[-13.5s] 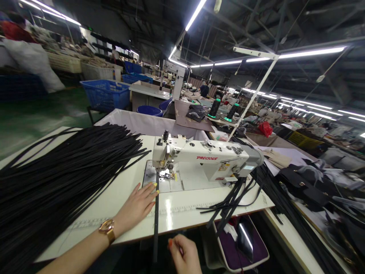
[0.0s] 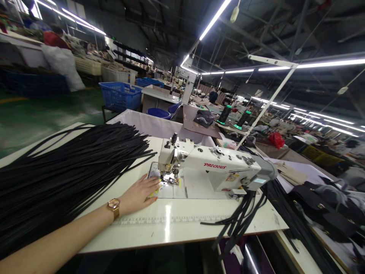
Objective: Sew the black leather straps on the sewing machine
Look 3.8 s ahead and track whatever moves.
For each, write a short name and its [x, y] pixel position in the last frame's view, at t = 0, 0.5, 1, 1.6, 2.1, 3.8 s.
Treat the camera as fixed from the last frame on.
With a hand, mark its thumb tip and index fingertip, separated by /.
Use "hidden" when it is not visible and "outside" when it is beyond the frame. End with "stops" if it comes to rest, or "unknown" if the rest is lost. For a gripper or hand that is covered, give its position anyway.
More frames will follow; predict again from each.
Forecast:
black leather strap: hidden hidden [162, 228] [159, 204] [158, 210] [162, 196]
small thread snips: hidden hidden [172, 248] [166, 200] [165, 194] hidden
left hand: [156, 197]/[162, 187] [157, 197]/[162, 186] [156, 197]/[162, 186] [155, 193]/[160, 187] [156, 195]/[161, 187] [148, 172]/[147, 174]

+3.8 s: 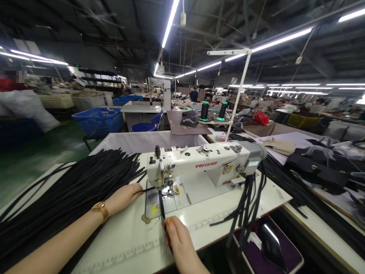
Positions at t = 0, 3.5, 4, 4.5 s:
black leather strap: [163, 212] hidden hidden [165, 232]

